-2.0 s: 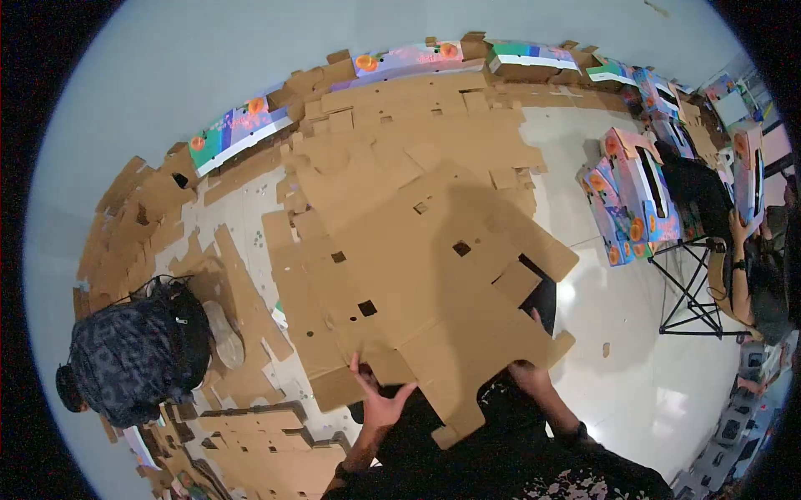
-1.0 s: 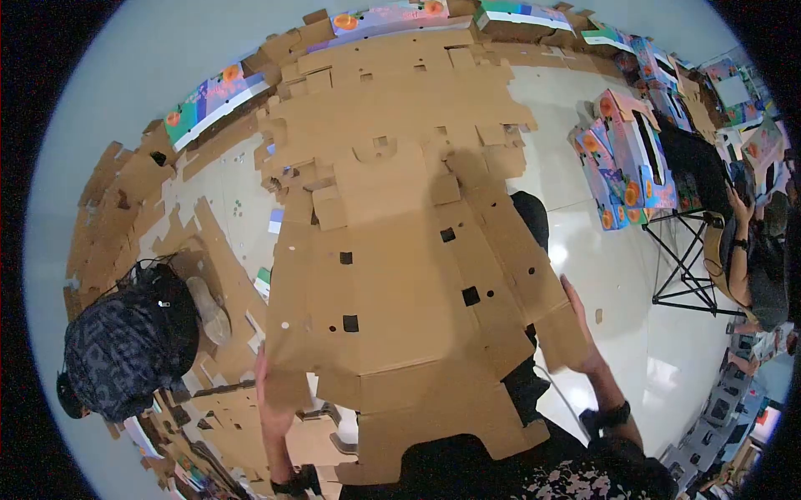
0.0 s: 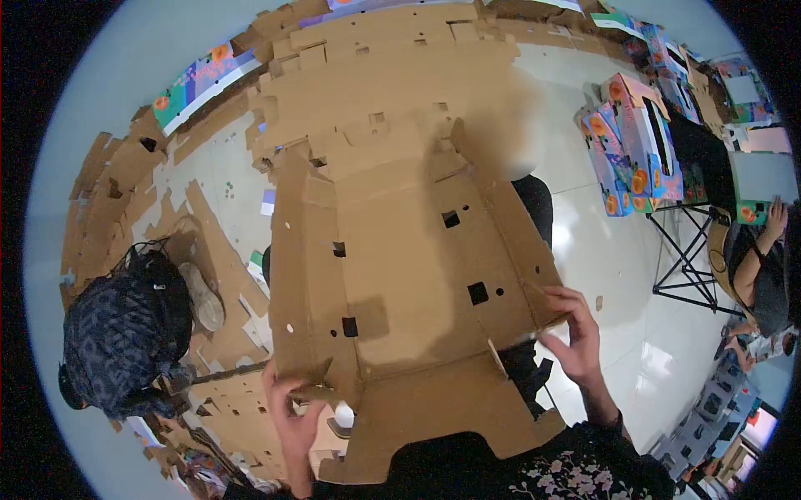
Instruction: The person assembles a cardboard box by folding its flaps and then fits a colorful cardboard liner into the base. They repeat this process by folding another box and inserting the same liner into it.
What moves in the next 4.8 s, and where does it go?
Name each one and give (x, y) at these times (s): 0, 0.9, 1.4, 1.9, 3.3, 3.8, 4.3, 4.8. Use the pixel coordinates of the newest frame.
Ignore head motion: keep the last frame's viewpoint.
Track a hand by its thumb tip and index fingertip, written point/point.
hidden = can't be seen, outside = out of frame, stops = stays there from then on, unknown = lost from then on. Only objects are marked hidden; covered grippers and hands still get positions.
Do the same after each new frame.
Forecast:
colorful peach-print cardboard box: (403, 287) (402, 267) (411, 254) (405, 243) (405, 241) (394, 202) (390, 175) (380, 134)
left hand: (324, 400)/(299, 386) (367, 376)/(329, 344) (360, 378)/(385, 334) (336, 305)/(326, 285) (344, 279)/(344, 260) (337, 276)/(281, 236) (274, 201)/(267, 169) (251, 215)/(271, 183)
right hand: (535, 342)/(550, 310) (523, 338)/(526, 305) (497, 340)/(468, 319) (482, 271)/(502, 242) (477, 266)/(479, 248) (480, 271)/(496, 219) (564, 175)/(603, 93) (502, 221)/(464, 170)

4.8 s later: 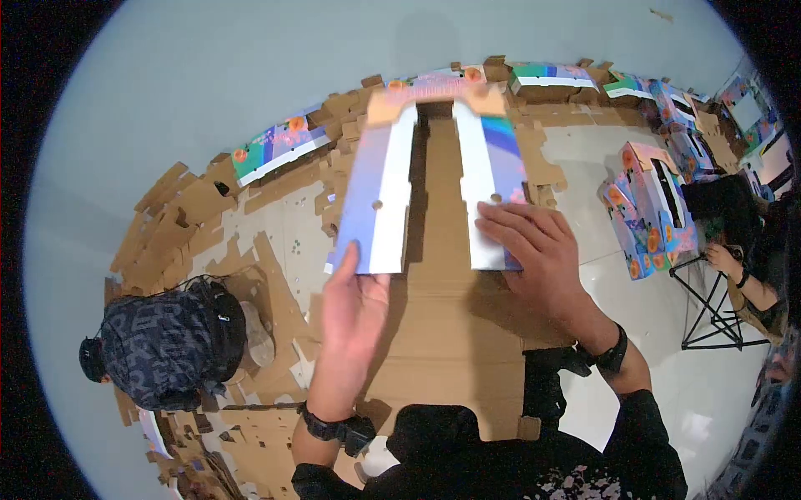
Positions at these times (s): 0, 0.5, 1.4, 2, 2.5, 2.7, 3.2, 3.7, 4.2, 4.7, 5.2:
colorful peach-print cardboard box: (436, 206) (456, 318) (450, 311) (448, 313) (446, 309) (446, 310) (447, 311) (448, 313) (450, 314) (444, 310) (588, 206)
left hand: (348, 248)/(361, 232) (417, 389)/(414, 372) (418, 372)/(391, 330) (390, 340)/(392, 329) (351, 337)/(356, 314) (387, 339)/(371, 313) (398, 315)/(392, 307) (395, 313)/(402, 311) (402, 315)/(399, 309) (415, 351)/(393, 328) (587, 306)/(572, 274)
right hand: (511, 263)/(483, 227) (520, 355)/(518, 311) (503, 359)/(510, 320) (511, 302)/(505, 300) (496, 301)/(491, 299) (494, 302)/(494, 298) (518, 289)/(511, 285) (497, 297)/(498, 292) (499, 296)/(498, 295) (513, 316)/(515, 289) (598, 291)/(628, 252)

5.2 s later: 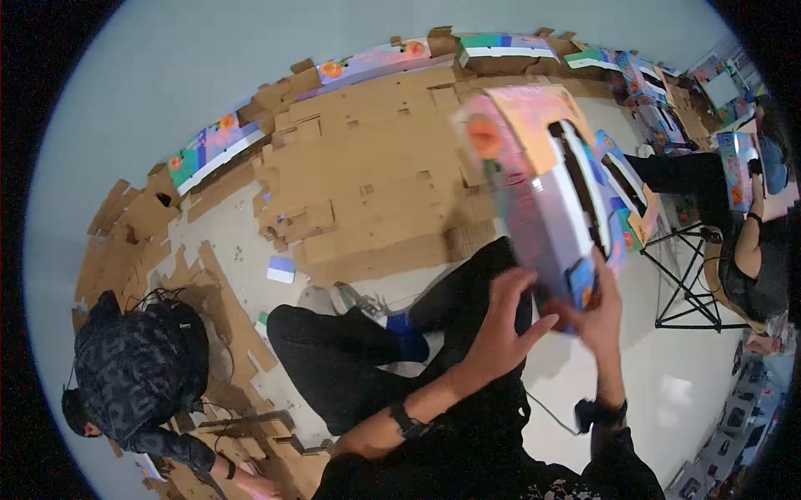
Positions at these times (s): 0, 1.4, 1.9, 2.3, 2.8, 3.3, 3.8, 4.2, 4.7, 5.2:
colorful peach-print cardboard box: (544, 200) (628, 182) stops
colorful peach-print cardboard box: (382, 165) (382, 177) (380, 169) (405, 269) (392, 306) (377, 339) (389, 335) stops
left hand: (543, 323)/(525, 286) (318, 365)/(320, 361) (320, 367)/(320, 363) (365, 393)/(362, 386) (333, 387)/(343, 377) (350, 432)/(325, 406) (351, 442)/(339, 429) (299, 429)/(284, 421) (312, 445)/(293, 437) (341, 409)/(297, 382)
right hand: (559, 298)/(595, 251) (489, 207)/(506, 198) (494, 177)/(501, 186) (410, 462)/(391, 440) (494, 338)/(523, 297) (465, 383)/(475, 370) (516, 423)/(516, 409) (528, 369)/(535, 340) (543, 387)/(555, 379) (480, 375)/(496, 336)

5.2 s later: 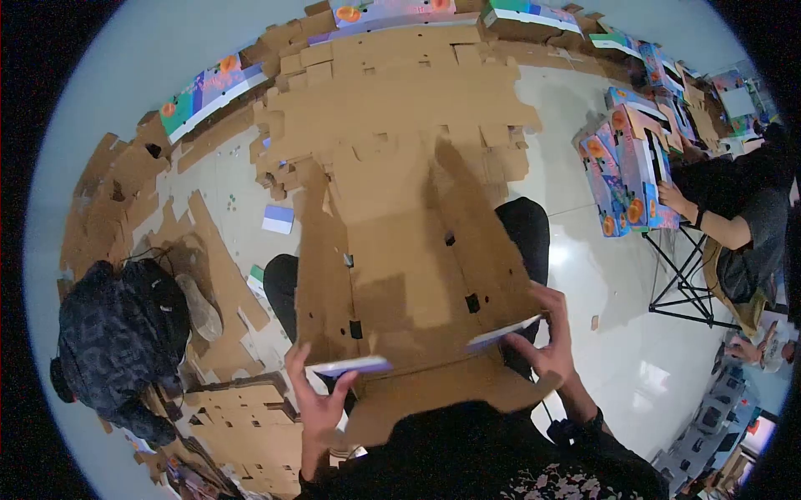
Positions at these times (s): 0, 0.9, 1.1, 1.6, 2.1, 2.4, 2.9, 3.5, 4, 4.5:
colorful peach-print cardboard box: (404, 287) (408, 278) (411, 277) (409, 272) (410, 274) (409, 272) (410, 272) (396, 252) (400, 291) (414, 203)
left hand: (354, 375)/(305, 346) (361, 394)/(380, 352) (379, 377)/(375, 339) (348, 309)/(350, 297) (328, 302)/(332, 281) (342, 297)/(353, 283) (349, 298)/(354, 286) (349, 341)/(329, 313) (285, 331)/(196, 238) (231, 264)/(252, 230)
right hand: (508, 339)/(527, 299) (491, 366)/(464, 327) (480, 354)/(467, 311) (481, 281)/(494, 259) (483, 277)/(475, 266) (479, 275)/(472, 265) (472, 273)/(461, 277) (477, 301)/(478, 262) (523, 351)/(509, 306) (583, 242)/(637, 177)

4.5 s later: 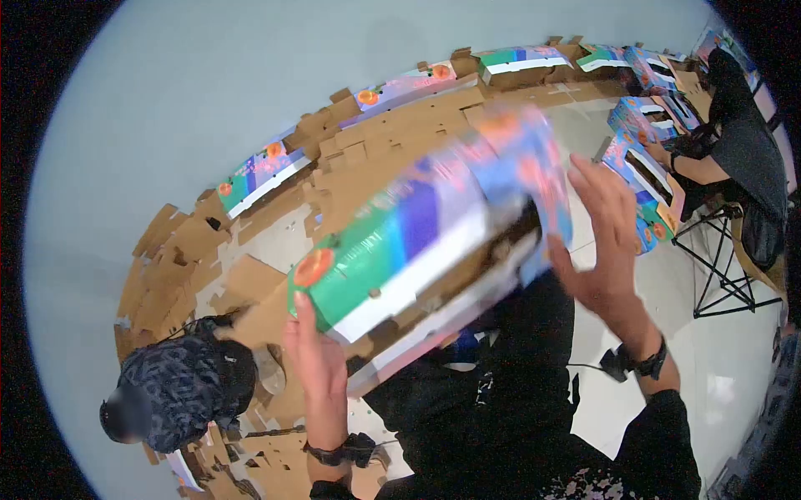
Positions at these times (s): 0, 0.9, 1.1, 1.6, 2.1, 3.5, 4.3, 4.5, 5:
colorful peach-print cardboard box: (425, 250) (450, 293) (454, 297) (448, 297) (455, 317) stops
left hand: (304, 295)/(318, 276) (400, 335)/(413, 329) (407, 376)/(402, 364) (415, 399)/(406, 386) (428, 390)/(400, 351) (401, 337)/(400, 327) (399, 327)/(411, 331) (395, 329)/(402, 329) (397, 331)/(401, 326)
right hand: (549, 253)/(561, 189) (509, 315)/(496, 288) (540, 338)/(546, 303) (533, 367)/(533, 341) (504, 357)/(520, 335) (517, 291)/(511, 285) (498, 299)/(501, 293) stops

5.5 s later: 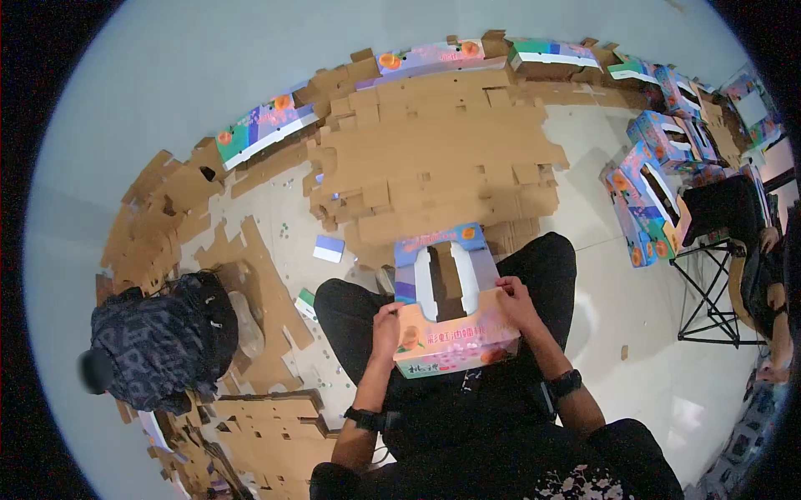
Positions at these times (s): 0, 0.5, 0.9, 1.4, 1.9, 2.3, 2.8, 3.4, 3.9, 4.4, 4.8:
colorful peach-print cardboard box: (452, 302) (455, 288) (569, 200) (659, 181) (659, 174) stops
flat die-cut cardboard box blank: (438, 157) (438, 157) (438, 157) (438, 157) (438, 157) (434, 170) (439, 155) (428, 249) (411, 261) (434, 318) (438, 317)
left hand: (394, 307)/(401, 303) (416, 328)/(400, 308) (582, 294)/(531, 257) (377, 318)/(373, 310) (359, 328)/(361, 326) (357, 327)/(359, 323) (359, 325)/(360, 322) (474, 365)/(459, 333) (459, 323)/(461, 302) (432, 429)/(433, 408) (399, 392)/(374, 367)
right hand: (495, 291)/(498, 282) (528, 307)/(538, 281) (570, 321)/(608, 272) (657, 218)/(680, 203) (538, 216)/(558, 198) (537, 206)/(554, 198) (576, 178)/(571, 192) (388, 403)/(384, 410) (411, 425)/(412, 418) (535, 352)/(554, 313) (528, 388)/(534, 362)

